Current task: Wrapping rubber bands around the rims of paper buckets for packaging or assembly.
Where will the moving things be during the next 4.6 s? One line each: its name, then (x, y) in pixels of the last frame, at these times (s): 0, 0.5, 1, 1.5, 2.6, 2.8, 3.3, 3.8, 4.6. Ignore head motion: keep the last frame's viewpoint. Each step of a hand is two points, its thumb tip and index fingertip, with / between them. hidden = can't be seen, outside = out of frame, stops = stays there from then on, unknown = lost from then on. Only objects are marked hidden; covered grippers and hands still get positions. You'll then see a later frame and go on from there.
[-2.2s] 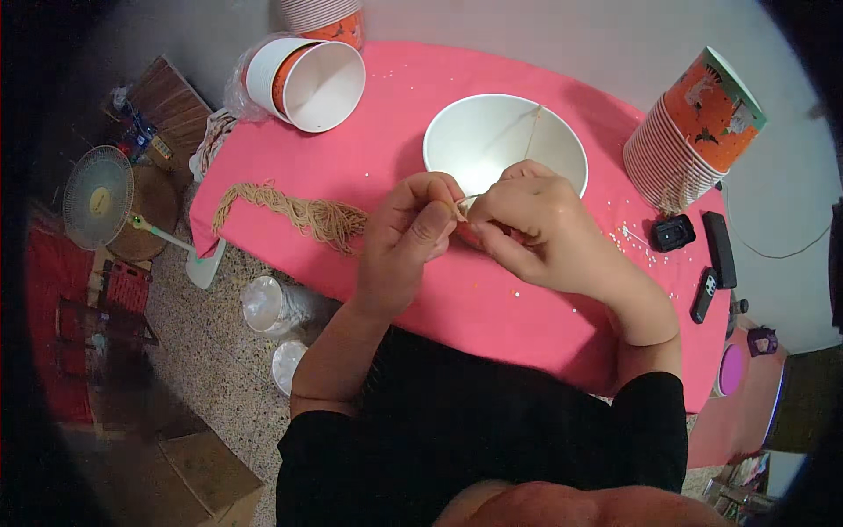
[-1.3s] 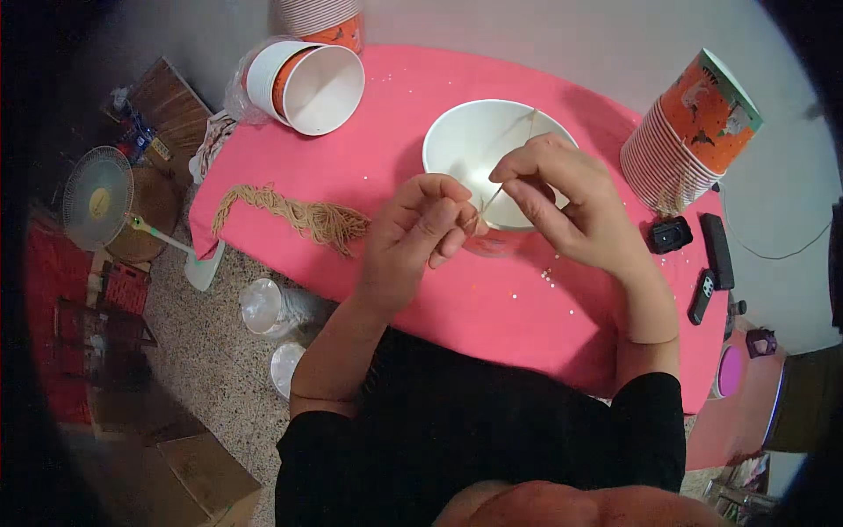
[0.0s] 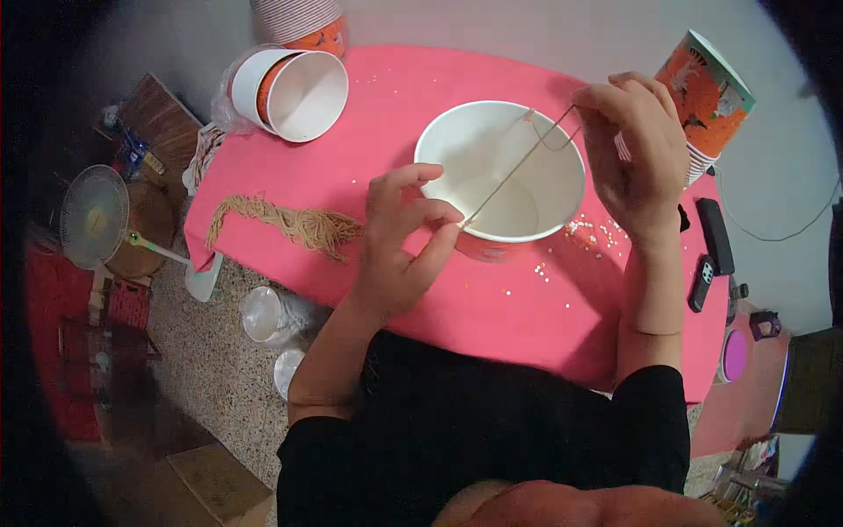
orange Halloween paper bucket: (499, 177) (500, 175) (474, 192) (593, 128) (708, 74) (695, 75) (698, 104) (699, 104) (701, 92)
piece of tan twine: (537, 145) (527, 146) (508, 155) hidden hidden hidden (739, 134) hidden hidden
left hand: (446, 230)/(448, 218) (443, 226)/(446, 205) (387, 171)/(381, 171) (427, 172)/(433, 165) (457, 209)/(458, 201) (458, 211)/(459, 203) (460, 214)/(460, 206) (460, 214)/(460, 208) (432, 185)/(426, 176)
right hand: (577, 107)/(581, 99) (567, 115)/(568, 97) (598, 219)/(590, 171) (707, 127)/(712, 94) (768, 58)/(772, 84) (769, 73)/(764, 102) (743, 87)/(751, 116) (749, 75)/(747, 97) (470, 145)/(456, 118)

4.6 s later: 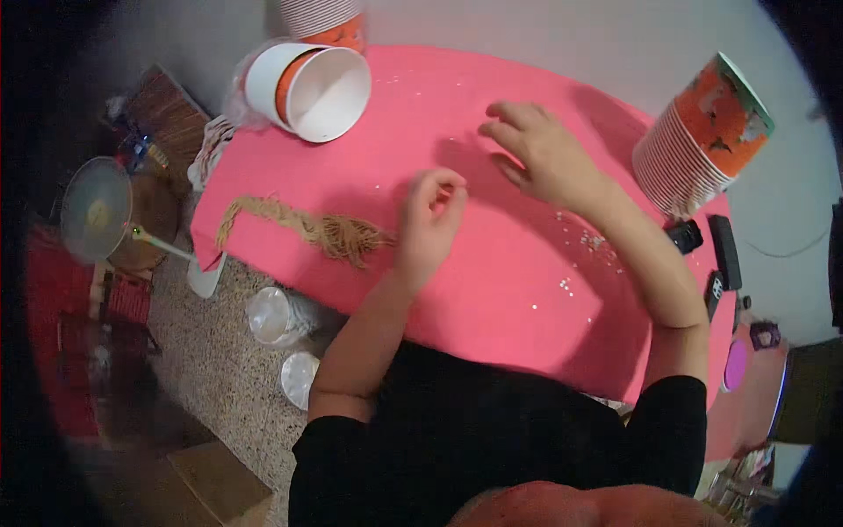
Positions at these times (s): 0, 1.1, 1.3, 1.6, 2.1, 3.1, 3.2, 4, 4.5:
orange Halloween paper bucket: (325, 94) (397, 91) (450, 115) (471, 155) (474, 159) (469, 159) (468, 159) (463, 164) (463, 164)
piece of tan twine: hidden hidden hidden hidden hidden (440, 249) (440, 255) (456, 181) (454, 280)
bundle of tan twine: (311, 228) (311, 228) (311, 228) (311, 228) (292, 224) (308, 239) (308, 239) (300, 203) (304, 230)
left hand: (461, 194)/(455, 185) (345, 115)/(342, 121) (367, 121)/(373, 131) (389, 150)/(396, 166) (372, 228)/(367, 218) (443, 252)/(438, 246) (441, 263)/(437, 251) (243, 199)/(237, 185) (316, 191)/(320, 171)
right hand: (503, 156)/(491, 129) (449, 287)/(441, 262) (447, 288)/(440, 265) (450, 300)/(437, 282) (492, 205)/(488, 193) (471, 255)/(463, 240) (471, 261)/(464, 250) (610, 179)/(618, 169) (548, 245)/(548, 231)

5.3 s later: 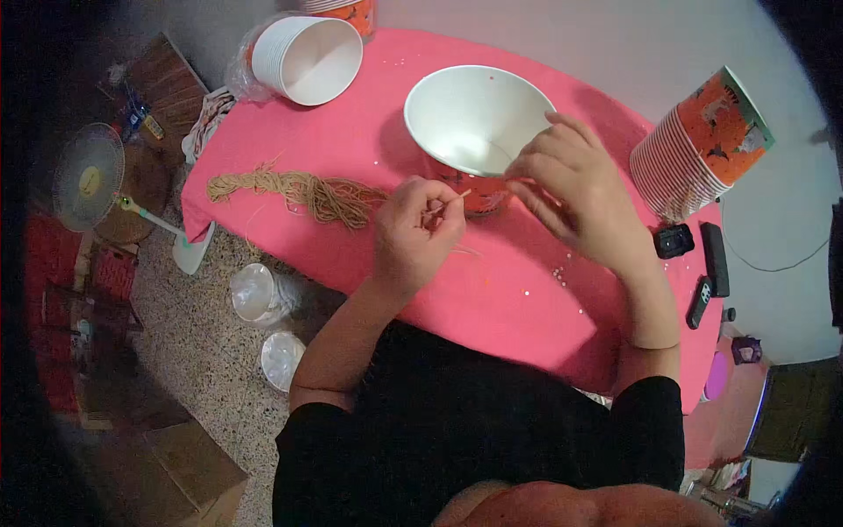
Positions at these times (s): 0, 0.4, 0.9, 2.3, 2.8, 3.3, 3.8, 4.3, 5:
orange Halloween paper bucket: (478, 136) (478, 134) (480, 133) (503, 147) stops
piece of tan twine: (456, 202) (468, 234) (472, 235) (512, 185) (509, 177) (551, 273) (522, 228) (512, 181) (539, 245)
left hand: (456, 205)/(449, 205) (460, 189)/(450, 192) (466, 188)/(454, 187) (434, 215)/(449, 202) (450, 171)/(452, 161) (471, 178)/(470, 169) (452, 161)/(458, 164) (456, 183)/(458, 174) (464, 199)/(465, 191)
right hand: (519, 194)/(525, 180) (520, 168)/(526, 158) (482, 167)/(481, 170) (605, 221)/(605, 189) (530, 186)/(527, 170) (502, 188)/(500, 170) (496, 171)/(493, 157) (519, 164)/(526, 151) (482, 189)/(490, 184)

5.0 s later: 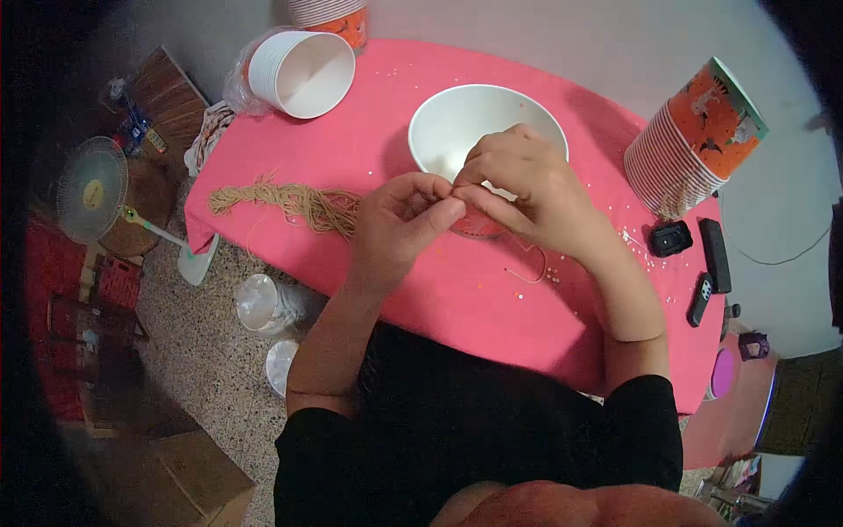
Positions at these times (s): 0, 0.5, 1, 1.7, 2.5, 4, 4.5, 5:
orange Halloween paper bucket: (485, 153) (485, 153) (485, 153) (485, 153) (485, 153) (481, 146) (477, 169) (477, 169)
piece of tan twine: (527, 248) (504, 229) (502, 230) (457, 198) (458, 184) (552, 178) (553, 150) (542, 145)
left hand: (452, 205)/(454, 197) (450, 202)/(446, 200) (447, 201)/(442, 198) (429, 189)/(438, 192) (441, 193)/(437, 187) (424, 166)/(420, 151) (435, 160)/(449, 143) (444, 217)/(450, 206)
right hand: (468, 195)/(475, 189) (463, 195)/(473, 189) (466, 195)/(479, 195) (463, 199)/(463, 193) (476, 195)/(483, 178) (611, 197)/(606, 179) (585, 181)/(581, 163) (592, 119)/(587, 106)

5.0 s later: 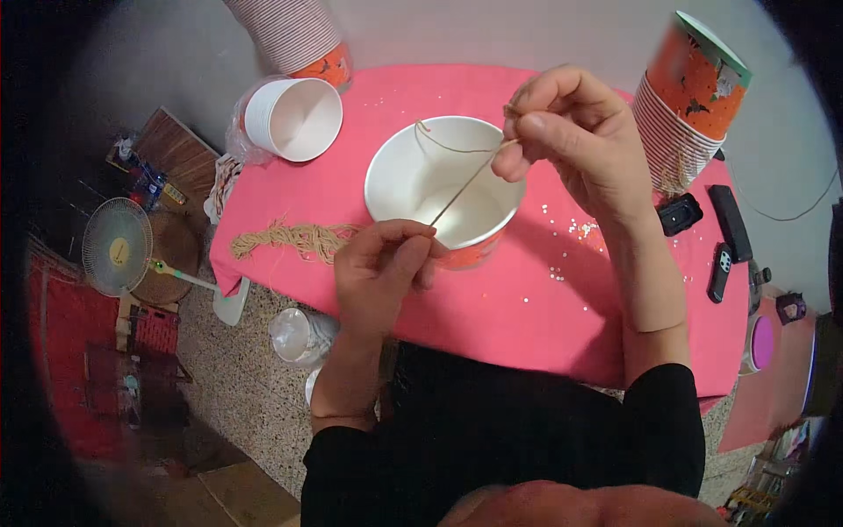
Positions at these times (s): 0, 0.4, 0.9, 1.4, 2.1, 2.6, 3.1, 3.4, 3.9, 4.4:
orange Halloween paper bucket: (444, 190) (444, 190) (444, 190) (456, 178) (466, 159) (468, 165) (477, 170) (489, 165) (486, 168) (444, 200)
piece of tan twine: (493, 154) (486, 169) (437, 181) (446, 171) (458, 159) (461, 166) (468, 153) (488, 149) (483, 144) (461, 183)
left hand: (422, 238)/(427, 227) (409, 236)/(406, 232) (443, 236)/(436, 227) (442, 258)/(444, 238) (441, 267)/(454, 247) (446, 265)/(451, 252) (454, 240)/(446, 231) (479, 244)/(465, 225) (476, 232)/(467, 223) (398, 201)/(385, 199)
right hand: (527, 117)/(521, 106) (503, 125)/(493, 109) (475, 217)/(465, 213) (476, 223)/(466, 217) (485, 232)/(465, 233) (483, 238)/(463, 234) (482, 229)/(466, 222) (481, 219)/(453, 207) (487, 214)/(458, 202) (483, 180)/(472, 178)

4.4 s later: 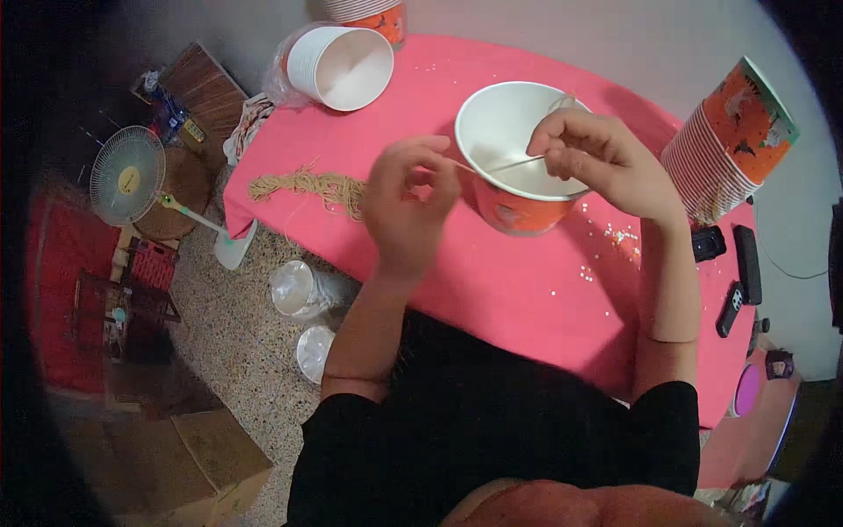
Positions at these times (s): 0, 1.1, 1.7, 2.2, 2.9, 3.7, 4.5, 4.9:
piece of tan twine: (524, 162) (518, 206) (510, 207) (505, 180) (519, 197) (510, 200) (521, 140) (516, 146)
left hand: (453, 167)/(441, 162) (513, 231)/(521, 224) (493, 205)/(496, 195) (475, 204)/(482, 196) (488, 215)/(489, 200) (487, 216)/(488, 209) (486, 235)/(487, 225) (485, 230)/(483, 226)
right hand: (548, 164)/(535, 160) (529, 202)/(529, 204) (537, 227)/(528, 214) (530, 193)/(529, 176) (541, 197)/(547, 189) (532, 205)/(534, 190) (500, 228)/(507, 216) (503, 222)/(511, 217)

